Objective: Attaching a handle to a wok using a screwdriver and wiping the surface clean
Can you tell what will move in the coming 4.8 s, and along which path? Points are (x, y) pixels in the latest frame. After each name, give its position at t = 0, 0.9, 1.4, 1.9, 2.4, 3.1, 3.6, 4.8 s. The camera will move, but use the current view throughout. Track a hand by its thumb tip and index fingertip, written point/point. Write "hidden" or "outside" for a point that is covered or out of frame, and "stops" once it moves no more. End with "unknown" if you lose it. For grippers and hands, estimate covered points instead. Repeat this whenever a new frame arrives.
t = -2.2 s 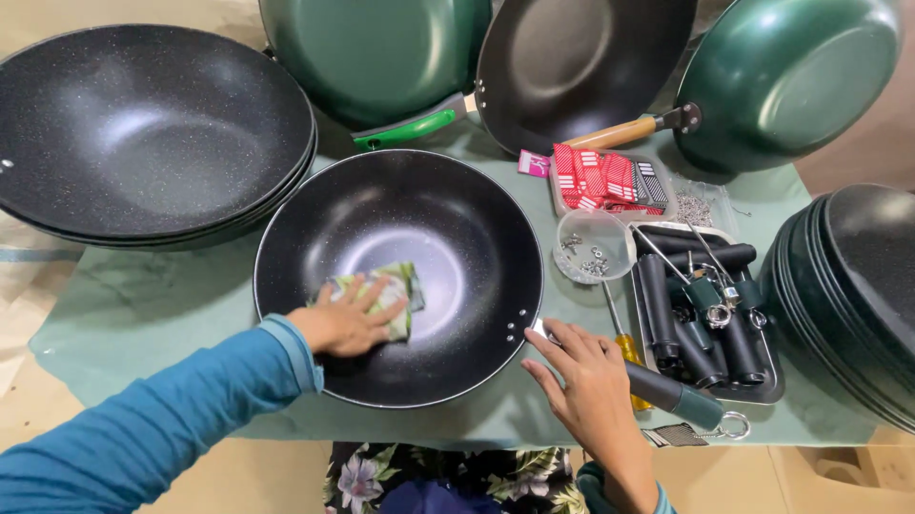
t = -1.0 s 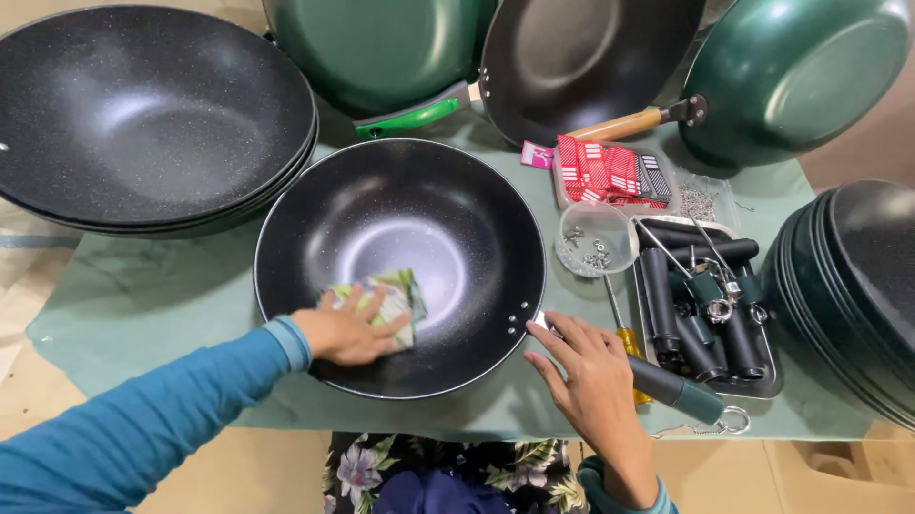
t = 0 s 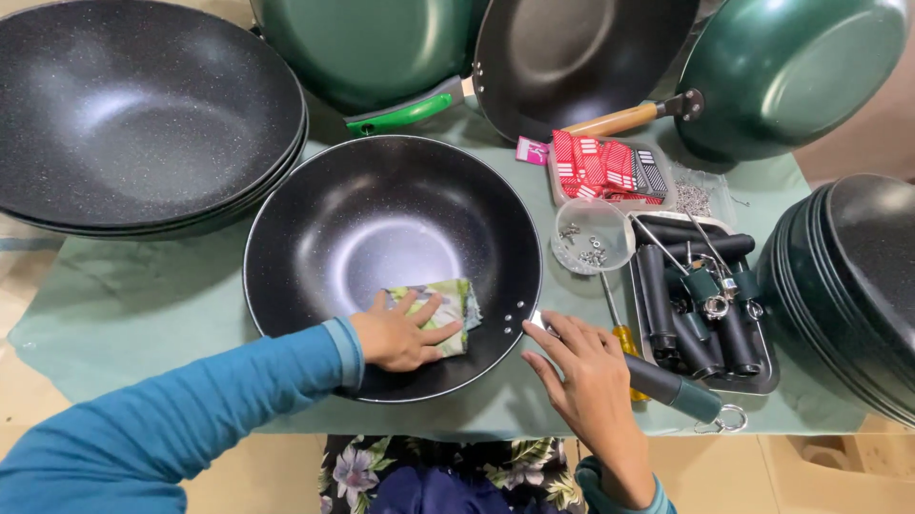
black wok with black and dark green handle: (393, 268) (395, 270) (390, 271) (392, 269) (392, 267) (390, 270) (391, 271) (418, 316)
green and white patterned cloth: (435, 314) (430, 205) (332, 239) (438, 254) (395, 279) (447, 280) (360, 278) (393, 275)
left hand: (440, 351)/(461, 325) (442, 248)/(452, 209) (385, 276)/(354, 232) (477, 290)/(458, 246) (433, 321)/(415, 275) (479, 319)/(469, 278) (387, 310)/(377, 272) (419, 317)/(414, 271)
right hand: (526, 352)/(527, 325) (526, 357)/(526, 328) (523, 358)/(524, 329) (524, 355)/(524, 326) (522, 356)/(523, 325) (520, 358)/(521, 328) (520, 360)/(520, 329) (553, 318)/(562, 293)

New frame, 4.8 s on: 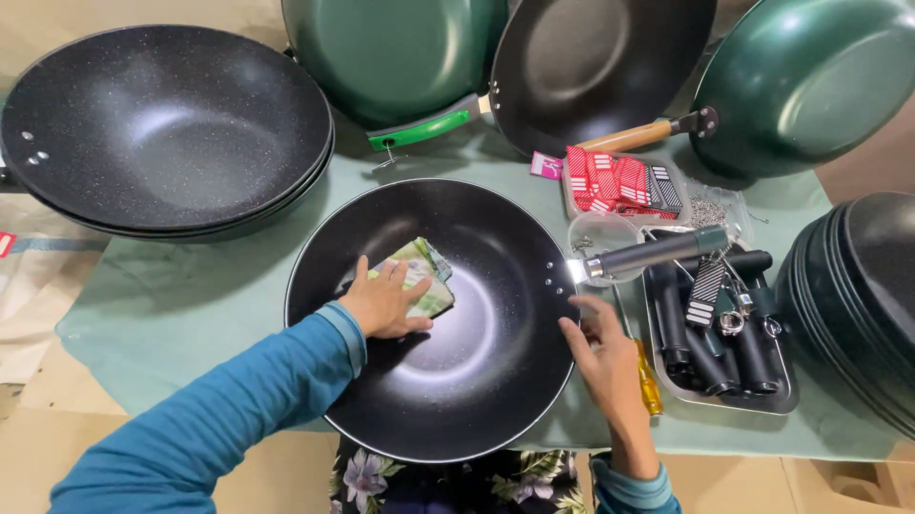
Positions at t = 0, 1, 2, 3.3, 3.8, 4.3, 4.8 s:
black wok with black and dark green handle: (433, 320) (462, 335) (465, 357) (442, 326) (426, 312) (438, 307) (437, 308)
green and white patterned cloth: (410, 280) (458, 264) (458, 288) (458, 288) (441, 293) (342, 307) (406, 252)
left hand: (434, 321)/(431, 277) (482, 254)/(483, 228) (573, 182)/(556, 185) (259, 155)/(262, 169) (193, 273)/(187, 285) (220, 296)/(208, 309) (219, 300)/(209, 302)
right hand: (565, 325)/(574, 301) (592, 323)/(596, 298) (614, 367)/(630, 325) (459, 248)/(443, 222) (433, 348)/(417, 302) (339, 361)/(315, 305) (399, 296)/(388, 259)

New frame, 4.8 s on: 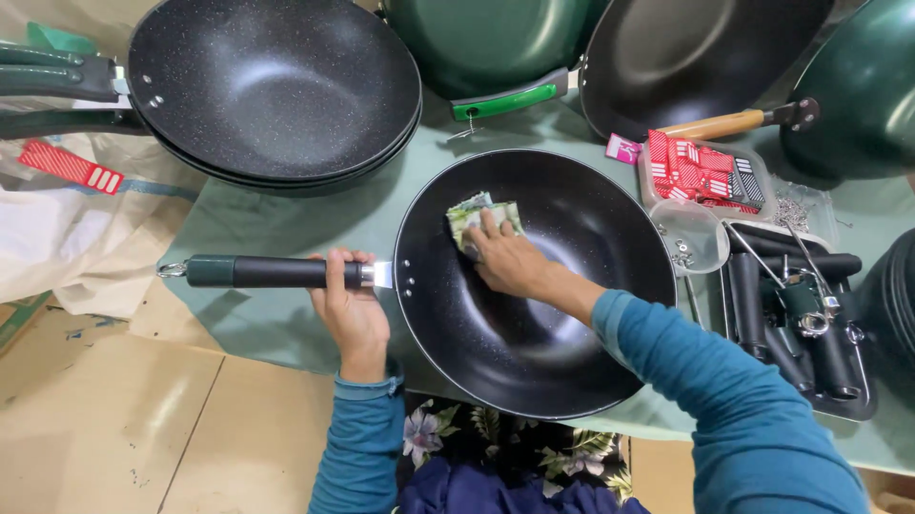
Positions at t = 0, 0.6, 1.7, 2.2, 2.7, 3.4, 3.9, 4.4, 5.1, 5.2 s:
black wok with black and dark green handle: (535, 283) (535, 285) (533, 275) (534, 277) (535, 277) (534, 280) (533, 279) (536, 278) (534, 264) (534, 248)
green and white patterned cloth: (483, 226) (431, 198) (426, 287) (420, 285) (561, 275) (620, 206) (464, 275) (465, 166) (589, 153) (602, 132)
left hand: (329, 254)/(318, 255) (341, 256)/(326, 251) (343, 255)/(326, 251) (343, 254)/(324, 250) (342, 256)/(323, 253) (341, 260)/(323, 252) (338, 260)/(320, 252) (341, 260)/(324, 252) (345, 260)/(330, 254) (349, 253)/(339, 248)
right hand: (478, 268)/(470, 231) (444, 237)/(399, 215) (411, 308)/(400, 263) (409, 309)/(402, 262) (561, 315)/(542, 287) (618, 238)/(609, 230) (489, 320)/(455, 293) (453, 190)/(422, 175) (596, 168)/(600, 142) (606, 150)/(615, 122)

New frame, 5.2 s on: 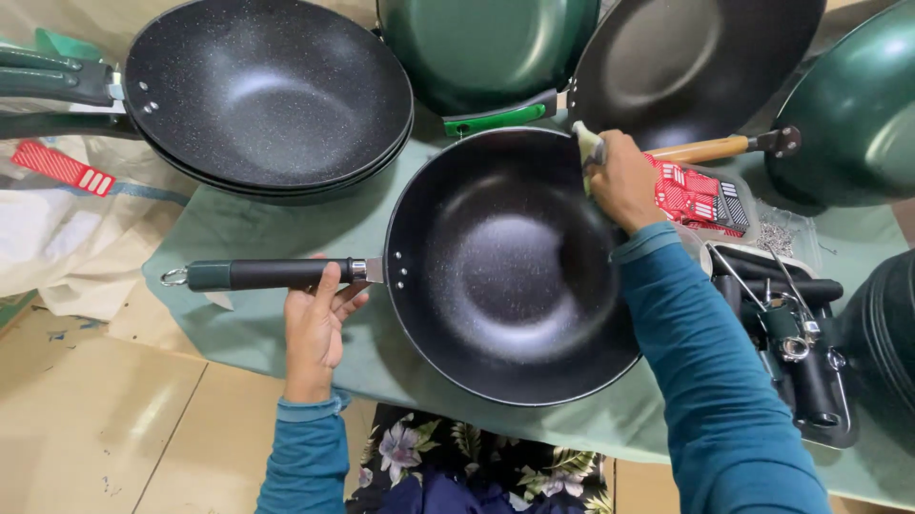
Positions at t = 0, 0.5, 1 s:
black wok with black and dark green handle: (518, 266) (535, 148) (551, 160)
green and white patterned cloth: (589, 154) (678, 55) (726, 149)
left hand: (333, 265)/(324, 259) (347, 215)/(352, 211) (346, 220)/(333, 204)
right hand: (592, 172)/(600, 145) (681, 67)/(693, 45) (736, 143)/(747, 144)

